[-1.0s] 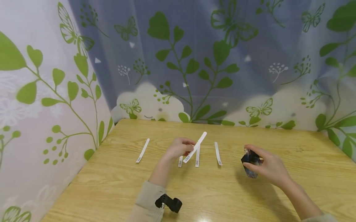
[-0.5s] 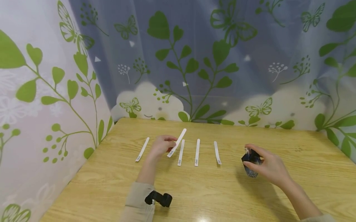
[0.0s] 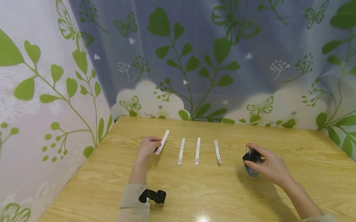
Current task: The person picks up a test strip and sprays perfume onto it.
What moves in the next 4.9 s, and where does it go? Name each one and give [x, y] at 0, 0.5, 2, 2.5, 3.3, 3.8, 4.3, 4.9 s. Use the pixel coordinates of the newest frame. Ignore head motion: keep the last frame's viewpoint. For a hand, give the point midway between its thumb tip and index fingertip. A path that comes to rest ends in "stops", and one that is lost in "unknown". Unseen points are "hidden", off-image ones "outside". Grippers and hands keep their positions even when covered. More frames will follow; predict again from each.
white paper test strip: [162, 142] [158, 148] [155, 152] stops
left hand: [163, 141] [158, 145] [161, 141] [175, 140] [183, 143] [183, 149] [181, 149] [181, 146]

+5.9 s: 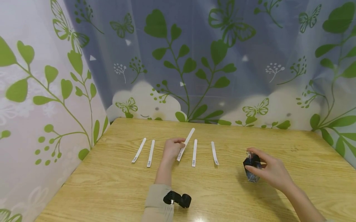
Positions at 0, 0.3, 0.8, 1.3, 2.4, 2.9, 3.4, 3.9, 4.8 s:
dark glass perfume bottle: [253, 168] [252, 167] [250, 166] [248, 164] stops
white paper test strip: [186, 144] [189, 145] [194, 149] [201, 151] [218, 160] stops
left hand: [185, 141] [188, 142] [194, 146] [201, 148] [216, 158] stops

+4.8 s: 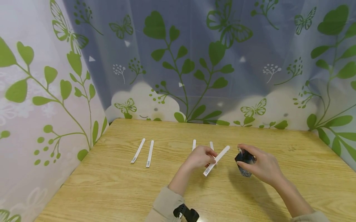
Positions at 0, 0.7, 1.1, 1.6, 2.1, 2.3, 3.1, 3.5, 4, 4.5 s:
white paper test strip: [216, 160] [216, 160] [216, 160] [215, 160] [208, 156] [203, 154] [179, 146] [172, 148] [167, 150] [165, 152]
left hand: [215, 157] [214, 157] [214, 157] [213, 157] [206, 154] [202, 152] [179, 144] [171, 147] [167, 148] [165, 150]

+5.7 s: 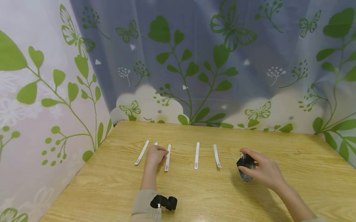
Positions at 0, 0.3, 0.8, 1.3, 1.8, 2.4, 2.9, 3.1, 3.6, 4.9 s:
dark glass perfume bottle: [246, 167] [248, 166] [250, 166] [252, 166] [252, 167] [254, 167] stops
left hand: [168, 149] [173, 146] [185, 145] [192, 146] [196, 149] [196, 154] [195, 156] [192, 157] [195, 155] [194, 150]
right hand: [237, 156] [239, 155] [241, 155] [243, 155] stops

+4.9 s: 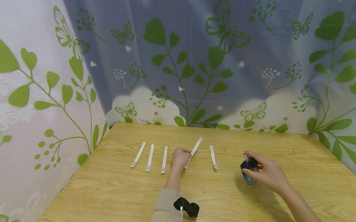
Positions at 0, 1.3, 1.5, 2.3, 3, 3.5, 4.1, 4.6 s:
dark glass perfume bottle: [250, 170] [249, 166] [248, 165] [245, 162] stops
white paper test strip: [193, 153] [202, 151] [205, 153] [213, 161] [215, 164] stops
left hand: [191, 152] [201, 150] [202, 152] [210, 160] [213, 163] stops
right hand: [240, 158] [239, 154] [239, 153] [236, 151] stops

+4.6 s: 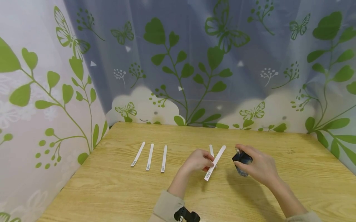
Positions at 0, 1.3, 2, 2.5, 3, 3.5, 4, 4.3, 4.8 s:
white paper test strip: [215, 163] [214, 162] [213, 162] [213, 162] [206, 154] [194, 152] [184, 153] [182, 154] [182, 157]
left hand: [212, 161] [212, 161] [211, 161] [210, 160] [204, 153] [192, 150] [183, 152] [181, 154] [180, 157]

